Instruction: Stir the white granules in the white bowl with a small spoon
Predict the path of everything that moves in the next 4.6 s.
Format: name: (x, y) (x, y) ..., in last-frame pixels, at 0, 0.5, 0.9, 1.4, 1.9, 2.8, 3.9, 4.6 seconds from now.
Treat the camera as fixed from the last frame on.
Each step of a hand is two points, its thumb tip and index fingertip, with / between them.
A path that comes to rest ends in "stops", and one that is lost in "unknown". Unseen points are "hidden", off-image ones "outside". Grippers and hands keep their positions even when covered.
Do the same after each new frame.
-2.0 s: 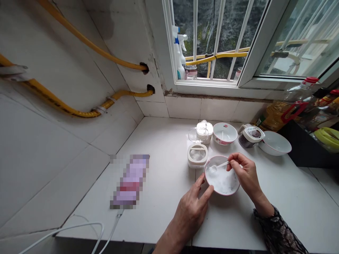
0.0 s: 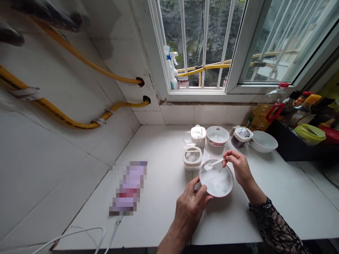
small white plastic spoon: (215, 164) (200, 157) (216, 163) (218, 165) (214, 166) (212, 173) (216, 167) (205, 156)
right hand: (225, 156)/(224, 157) (211, 161)/(205, 162) (226, 160)/(223, 165) (225, 162)/(220, 165) (222, 161)/(219, 164) (220, 167)/(218, 172) (226, 159)/(223, 160) (217, 161)/(210, 162)

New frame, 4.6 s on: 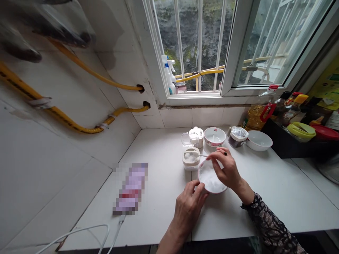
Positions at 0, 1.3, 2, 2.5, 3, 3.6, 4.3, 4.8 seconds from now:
small white plastic spoon: (202, 155) (215, 165) (203, 151) (216, 161) (215, 173) (213, 164) (204, 155) (214, 163)
right hand: (213, 159)/(207, 160) (224, 157)/(221, 159) (214, 153)/(211, 153) (223, 158)/(220, 160) (220, 165)/(218, 170) (222, 156)/(220, 157) (215, 159)/(209, 159) (222, 160)/(219, 164)

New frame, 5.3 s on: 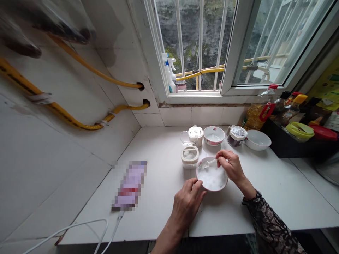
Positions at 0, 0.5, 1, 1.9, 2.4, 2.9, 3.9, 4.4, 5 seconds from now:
small white plastic spoon: (211, 162) (209, 167) (212, 163) (211, 158) (213, 163) (210, 167) (204, 150) (210, 155) (210, 163)
right hand: (220, 158)/(217, 161) (216, 163)/(212, 167) (222, 156)/(219, 158) (222, 155)/(218, 158) (218, 163)/(214, 167) (218, 163)/(215, 168) (216, 150)/(213, 149) (221, 153)/(217, 154) (217, 159)/(214, 161)

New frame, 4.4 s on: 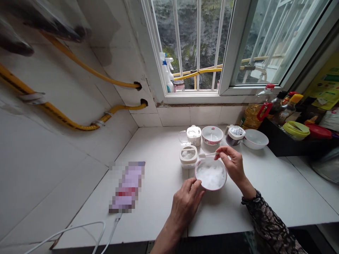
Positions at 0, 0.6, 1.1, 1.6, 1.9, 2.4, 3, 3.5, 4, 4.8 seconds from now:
small white plastic spoon: (209, 155) (209, 163) (212, 161) (203, 149) (200, 151) (212, 163) (211, 162) (204, 151) (204, 152) (210, 161)
right hand: (219, 152)/(216, 153) (216, 158)/(212, 160) (221, 155)/(217, 156) (213, 149)/(211, 148) (211, 154)/(206, 154) (217, 158)/(214, 162) (219, 155)/(216, 156) (214, 149)/(213, 150) (215, 153)/(211, 153) (218, 155)/(215, 157)

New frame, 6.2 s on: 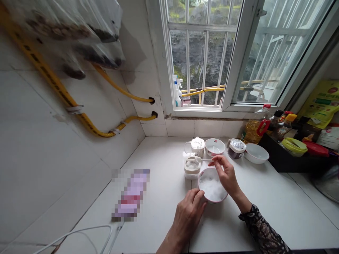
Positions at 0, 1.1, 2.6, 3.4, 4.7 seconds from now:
small white plastic spoon: (204, 160) (214, 175) (215, 176) (216, 172) (212, 175)
right hand: (213, 161)/(211, 161) (220, 167)/(218, 169) (220, 171)/(217, 174) (224, 166)/(221, 166) (219, 169)/(216, 169)

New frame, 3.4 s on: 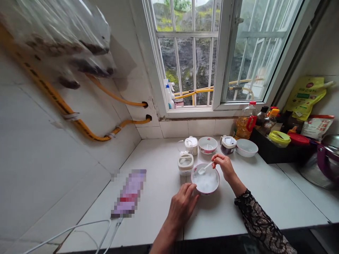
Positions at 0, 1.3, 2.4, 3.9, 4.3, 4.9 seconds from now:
small white plastic spoon: (207, 167) (204, 169) (197, 155) (203, 170) (204, 167) (194, 159)
right hand: (215, 160)/(212, 161) (210, 163)/(208, 164) (207, 155)/(205, 156) (209, 163)/(207, 165) (212, 160)/(210, 162) (202, 161)/(197, 161)

